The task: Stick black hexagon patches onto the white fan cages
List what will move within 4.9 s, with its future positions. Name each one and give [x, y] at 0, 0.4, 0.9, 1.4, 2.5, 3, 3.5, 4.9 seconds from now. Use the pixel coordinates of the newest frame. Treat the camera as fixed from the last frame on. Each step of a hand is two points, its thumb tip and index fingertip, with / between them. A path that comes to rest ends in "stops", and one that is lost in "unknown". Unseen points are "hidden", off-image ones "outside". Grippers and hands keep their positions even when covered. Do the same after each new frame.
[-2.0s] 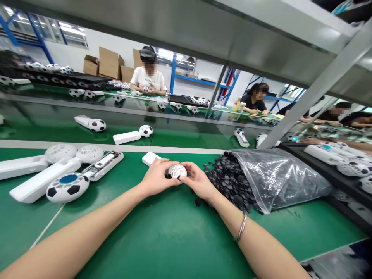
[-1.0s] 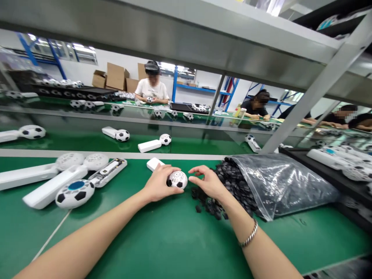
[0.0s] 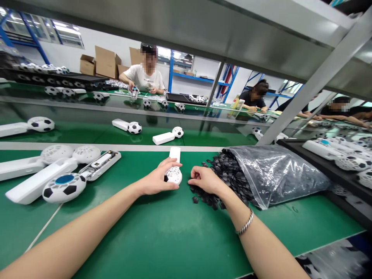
white soccer-ball handheld fan: [174, 168] [172, 168] [172, 168] [172, 167] [175, 168] [178, 169] [177, 169] [181, 149]
left hand: [177, 188]/[182, 166] [178, 188]/[182, 166] [177, 188]/[182, 166] [179, 188]/[182, 166] [174, 186]/[180, 167] [174, 183]/[178, 166] [176, 183]/[177, 166] [176, 157]/[173, 146]
right hand: [189, 181]/[192, 180] [185, 178]/[183, 178] [184, 178]/[178, 178] [180, 179]/[176, 180] [189, 185]/[188, 183] [184, 178]/[182, 175] [182, 177]/[179, 172] [184, 167]/[184, 166]

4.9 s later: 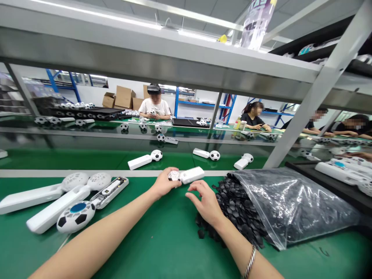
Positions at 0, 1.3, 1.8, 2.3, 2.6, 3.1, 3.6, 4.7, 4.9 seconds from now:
white soccer-ball handheld fan: [184, 177] [235, 168] stops
white soccer-ball handheld fan: [92, 204] [161, 191] [165, 204] [174, 203] [171, 202] [173, 203] [167, 192] [170, 193] [170, 192]
left hand: [180, 183]/[178, 171] [184, 201]/[178, 180] [178, 197]/[177, 183] [181, 215]/[184, 189] [187, 208]/[185, 191] [180, 207]/[181, 191] [166, 194]/[180, 187] [184, 211]/[183, 188] [185, 209]/[184, 188]
right hand: [189, 194]/[188, 193] [196, 199]/[194, 200] [196, 197]/[192, 193] [188, 207]/[184, 208] [188, 205]/[187, 194] [192, 196]/[192, 192] [194, 198]/[189, 198] [185, 207]/[188, 197] [186, 205]/[185, 193]

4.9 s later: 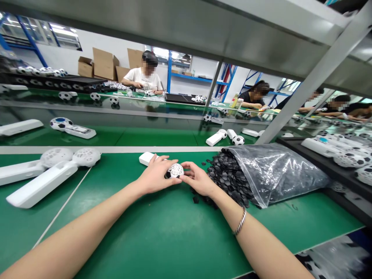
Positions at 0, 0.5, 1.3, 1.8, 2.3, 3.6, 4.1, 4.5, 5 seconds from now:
white soccer-ball handheld fan: [166, 166] [169, 167] [172, 168] [172, 168] [172, 168] [173, 170] [170, 165] [174, 166] [177, 166]
left hand: [180, 181]/[179, 162] [180, 184]/[179, 163] [172, 186]/[180, 165] [174, 186]/[181, 168] [178, 186]/[182, 169] [179, 191]/[184, 175] [177, 181]/[176, 165] [172, 180]/[176, 162] [171, 181]/[177, 163]
right hand: [181, 177]/[180, 167] [195, 163]/[194, 159] [188, 172]/[187, 172] [184, 180]/[181, 179] [180, 181]/[183, 181] [208, 165]/[205, 164] [205, 164]/[204, 163] [191, 167]/[189, 168] [177, 176]/[174, 177]

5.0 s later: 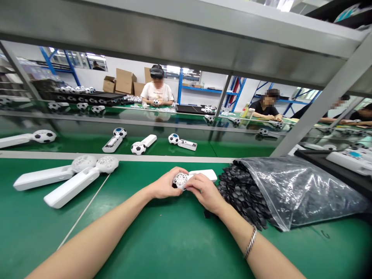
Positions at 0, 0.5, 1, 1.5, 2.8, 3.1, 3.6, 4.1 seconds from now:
white soccer-ball handheld fan: [191, 178] [192, 178] [179, 138] [188, 146] stops
white soccer-ball handheld fan: [81, 181] [81, 181] [81, 181] [84, 178] [174, 185] [172, 185] [174, 185] [171, 180]
left hand: [182, 192]/[188, 174] [184, 189]/[189, 176] [179, 150]/[170, 133] [105, 174]/[100, 159] [178, 192]/[189, 171] [191, 196]/[190, 172] [188, 192]/[190, 173] [173, 184]/[185, 173]
right hand: [188, 187]/[184, 188] [188, 185]/[189, 183] [198, 184]/[199, 174] [208, 193]/[204, 191] [199, 184]/[197, 184] [189, 191]/[186, 191] [188, 190]/[188, 175] [209, 179]/[210, 179]

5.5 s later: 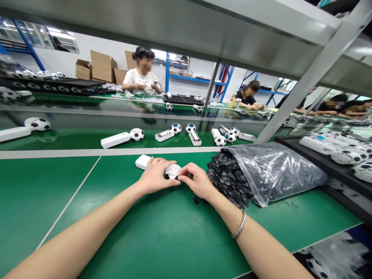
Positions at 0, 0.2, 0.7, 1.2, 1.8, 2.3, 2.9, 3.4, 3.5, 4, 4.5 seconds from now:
white soccer-ball handheld fan: [162, 167] [163, 168] [169, 168] [171, 170] [172, 167] [174, 169] [179, 165] [183, 171] stops
left hand: [180, 183]/[177, 163] [179, 181]/[177, 164] [176, 187]/[179, 166] [175, 188]/[181, 170] [180, 187]/[182, 172] [176, 184]/[182, 172] [172, 181]/[175, 162] [170, 187]/[180, 167] [170, 187]/[180, 167] [176, 187]/[179, 167] [176, 183]/[179, 169]
right hand: [180, 177]/[180, 176] [179, 178]/[178, 167] [199, 178]/[200, 175] [199, 175]/[193, 175] [181, 180]/[179, 180] [185, 169]/[189, 169] [191, 173]/[190, 176] [187, 174]/[180, 169] [187, 174]/[180, 171] [180, 180]/[178, 181] [178, 178]/[178, 179]

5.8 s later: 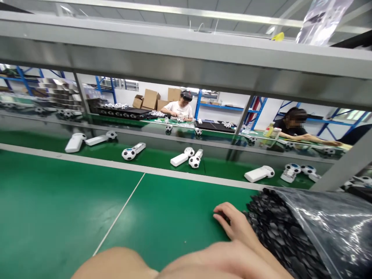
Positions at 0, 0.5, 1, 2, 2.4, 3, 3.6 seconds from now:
pile of black patches: [279, 232] [279, 232] [279, 232] [262, 220] [267, 224] [272, 230] [278, 227]

